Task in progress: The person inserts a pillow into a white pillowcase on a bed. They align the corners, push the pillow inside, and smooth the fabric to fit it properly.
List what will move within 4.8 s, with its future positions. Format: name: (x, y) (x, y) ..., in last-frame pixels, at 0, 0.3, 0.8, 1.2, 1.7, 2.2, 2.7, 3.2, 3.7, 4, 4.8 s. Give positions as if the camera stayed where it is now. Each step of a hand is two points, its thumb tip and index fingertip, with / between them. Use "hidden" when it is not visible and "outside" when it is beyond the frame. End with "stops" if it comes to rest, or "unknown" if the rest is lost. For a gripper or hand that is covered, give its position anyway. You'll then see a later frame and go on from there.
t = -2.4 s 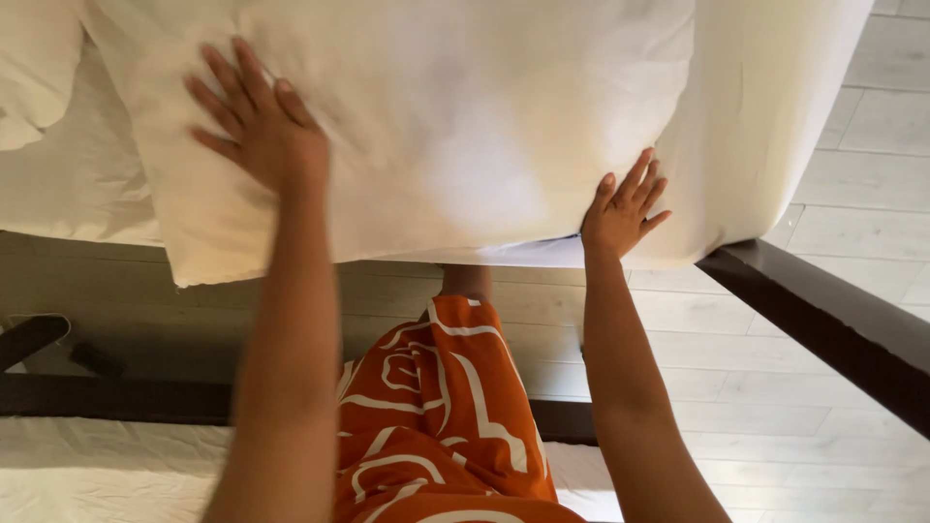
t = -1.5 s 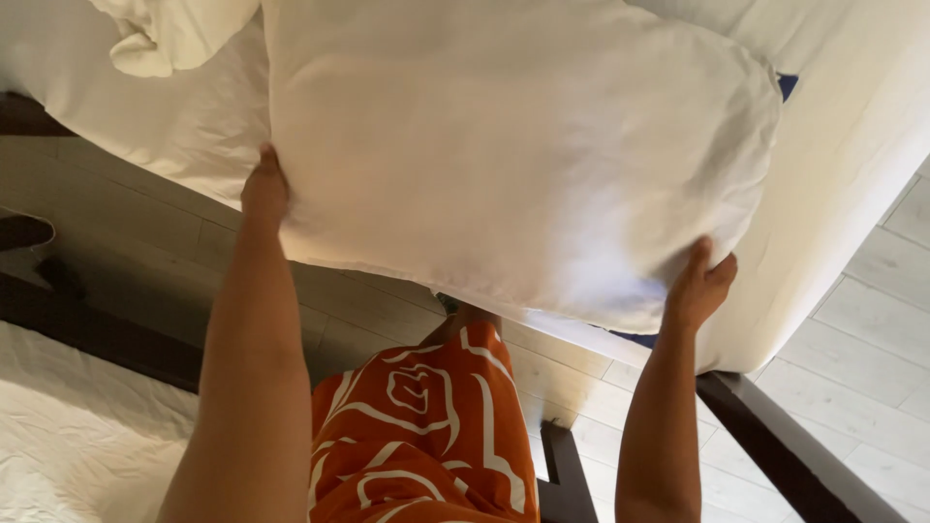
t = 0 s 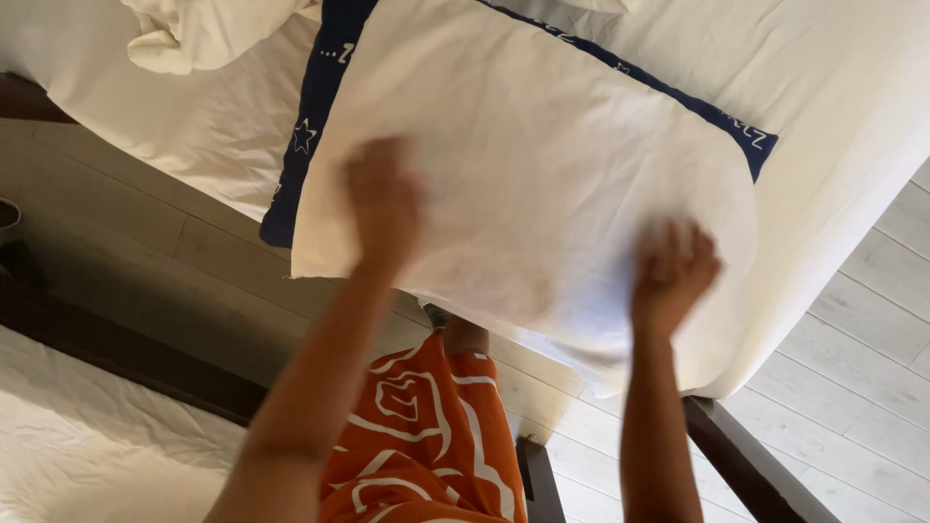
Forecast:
white pillowcase: (523, 189) (527, 190) (534, 200) (519, 200) (521, 207) (521, 201) (525, 200) (528, 205) (536, 208) (549, 199) (563, 229)
left hand: (412, 187)/(393, 151) (612, 196)/(629, 153) (446, 24)/outside (576, 203)/(582, 158) (336, 145)/(312, 113) (411, 245)/(400, 208) (431, 241)/(417, 206) (391, 194)/(364, 161) (461, 110)/(456, 61) (455, 93)/(447, 42) (443, 85)/(430, 35)
right hand: (658, 250)/(676, 224) (598, 179)/(636, 150) (593, 185)/(630, 157) (595, 183)/(640, 158) (603, 190)/(641, 165) (605, 190)/(642, 167) (611, 194)/(648, 171) (607, 191)/(644, 168) (596, 196)/(632, 167) (503, 157)/(529, 111) (735, 280)/(729, 264)

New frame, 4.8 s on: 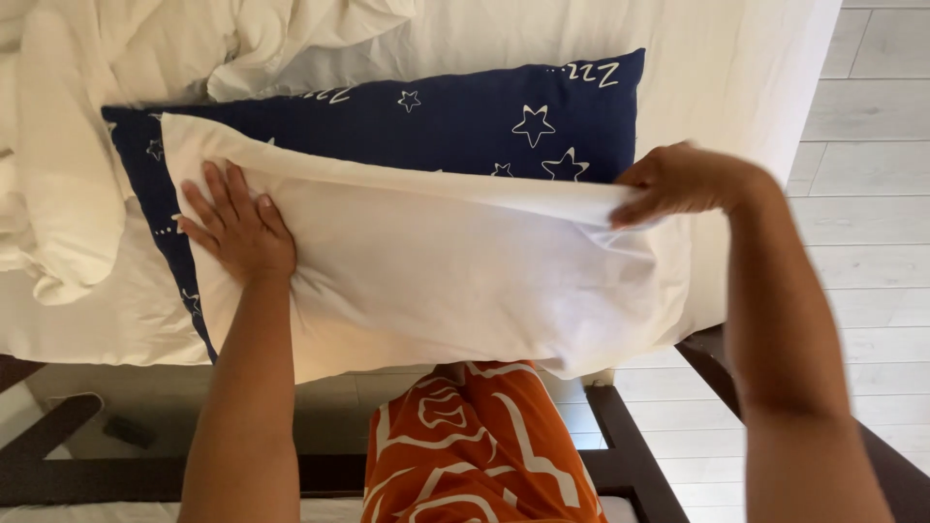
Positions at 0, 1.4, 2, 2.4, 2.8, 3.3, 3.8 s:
white pillowcase: (436, 261) (438, 237) (448, 237) (466, 231) (475, 223) (453, 223) (448, 256)
left hand: (264, 197)/(229, 162) (231, 153)/(205, 115) (367, 211)/(355, 166) (385, 207)/(365, 161) (391, 200)/(375, 154) (550, 280)/(566, 239) (234, 181)/(187, 138)
right hand: (618, 223)/(615, 204) (555, 171)/(594, 130) (557, 173)/(593, 133) (429, 249)/(439, 201) (612, 237)/(652, 214) (624, 225)/(662, 204) (549, 157)/(566, 119)

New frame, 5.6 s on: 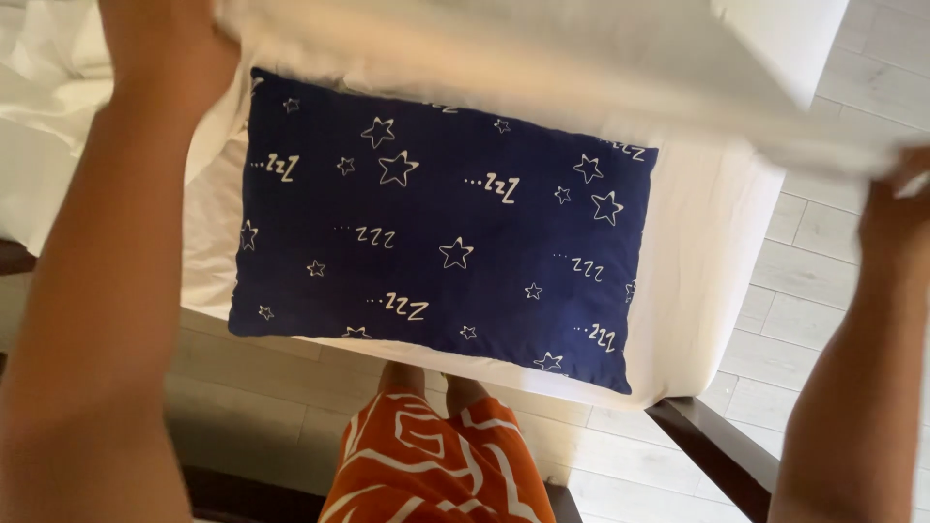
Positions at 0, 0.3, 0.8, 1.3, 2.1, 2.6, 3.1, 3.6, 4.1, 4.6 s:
white pillowcase: (538, 44) (447, 187) (443, 206) (428, 217) (443, 227) (448, 224) (447, 215) (466, 209) (473, 220) (460, 202)
left hand: (238, 48)/(271, 14) (231, 256)/(252, 229) (239, 250)/(222, 261) (205, 284)/(196, 286) (358, 226)/(336, 190) (240, 248)/(231, 243) (238, 247)/(236, 245) (574, 234)/(577, 190) (313, 146)/(286, 113) (259, 183)/(243, 196)
right hand: (908, 189)/(893, 199) (647, 344)/(652, 335) (636, 312)/(639, 315) (635, 351)/(653, 344) (553, 278)/(582, 251) (494, 266)/(509, 230) (540, 224)/(562, 187) (631, 215)/(666, 206) (644, 224)/(674, 217) (672, 249)/(672, 268)

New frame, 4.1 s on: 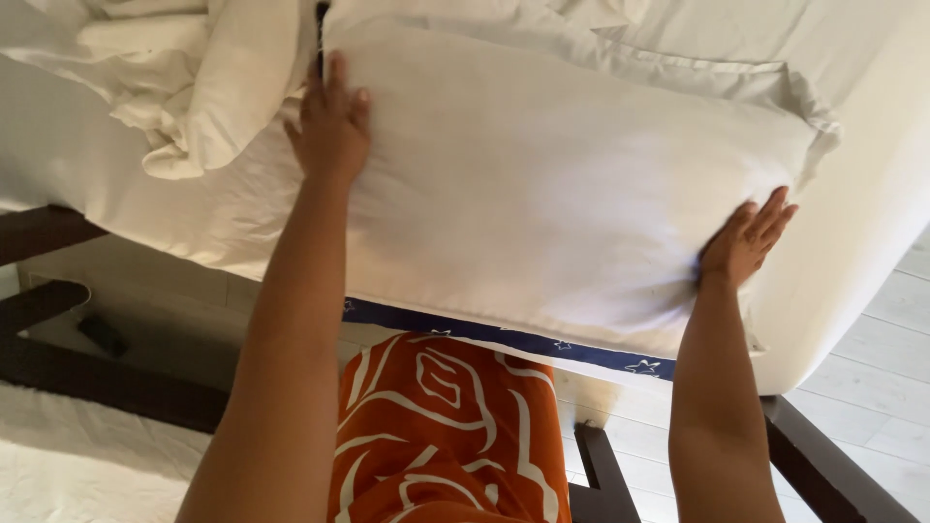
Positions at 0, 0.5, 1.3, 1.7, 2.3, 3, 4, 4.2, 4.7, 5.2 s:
white pillowcase: (545, 189) (534, 170) (527, 156) (509, 120) (478, 194) (494, 202) (503, 212) (505, 212) (510, 220) (504, 223)
left hand: (366, 95)/(335, 53) (309, 143)/(290, 153) (227, 89)/(239, 99) unknown
right hand: (750, 203)/(788, 194) (781, 235)/(774, 256) (877, 222)/(841, 182) outside/(929, 132) (691, 294)/(714, 278) (665, 180)/(693, 151) (704, 162)/(754, 146) (704, 160)/(754, 144) (706, 168)/(758, 153) (694, 170)/(751, 151)

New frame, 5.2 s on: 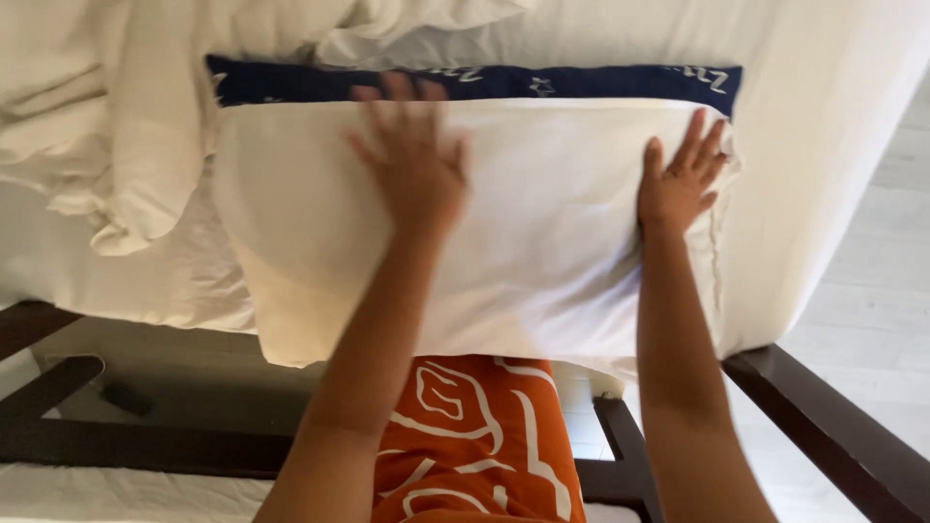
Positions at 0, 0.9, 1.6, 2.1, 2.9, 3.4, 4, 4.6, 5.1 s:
white pillowcase: (472, 232) (469, 215) (443, 237) (445, 231) (470, 240) (453, 240) (530, 239) (590, 254) (594, 245)
left hand: (447, 129)/(408, 77) (504, 146)/(491, 101) (620, 192)/(622, 141) (292, 152)/(250, 128) (234, 168)/(209, 154) (272, 246)/(240, 208) (509, 308)/(488, 228) (754, 261)/(747, 177) (683, 156)/(713, 119)
right hand: (651, 144)/(703, 115) (697, 118)/(715, 81) (602, 170)/(619, 129) (604, 170)/(629, 126) (706, 193)/(765, 140) (392, 320)/(383, 297) (414, 348)/(411, 344) (625, 411)/(621, 376) (653, 402)/(627, 370)

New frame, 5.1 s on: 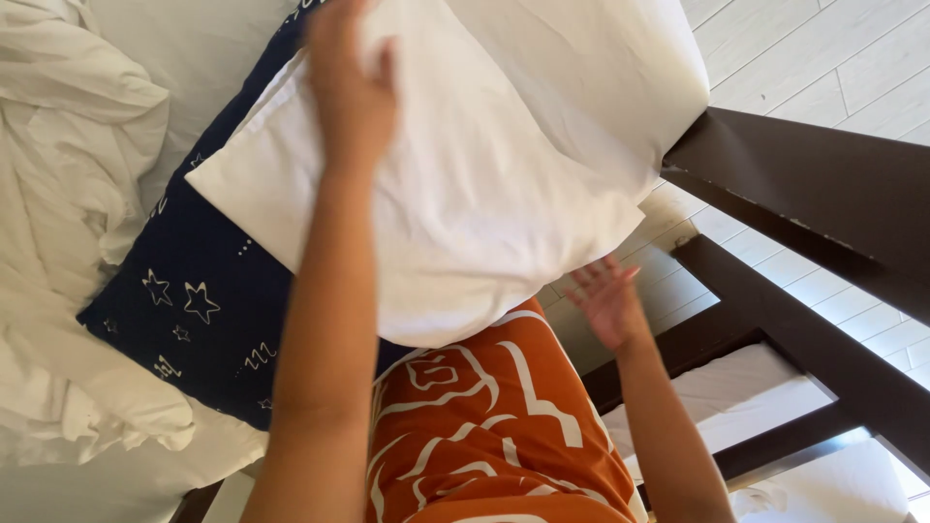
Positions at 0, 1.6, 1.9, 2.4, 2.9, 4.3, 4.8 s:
white pillowcase: (429, 174) (23, 99) (261, 223) (241, 233) (238, 224) (263, 214) (282, 211)
left hand: (397, 47)/outside outside (181, 360)/(203, 349) (218, 252)/(190, 239) (234, 188)/(268, 195) (127, 189)/(108, 171) (322, 95)/(286, 63)
right hand: (631, 263)/(602, 248) outside (458, 194)/(451, 148) (377, 228)/(315, 173) (306, 97)/(300, 58) (321, 95)/(316, 44) (341, 97)/(337, 44)

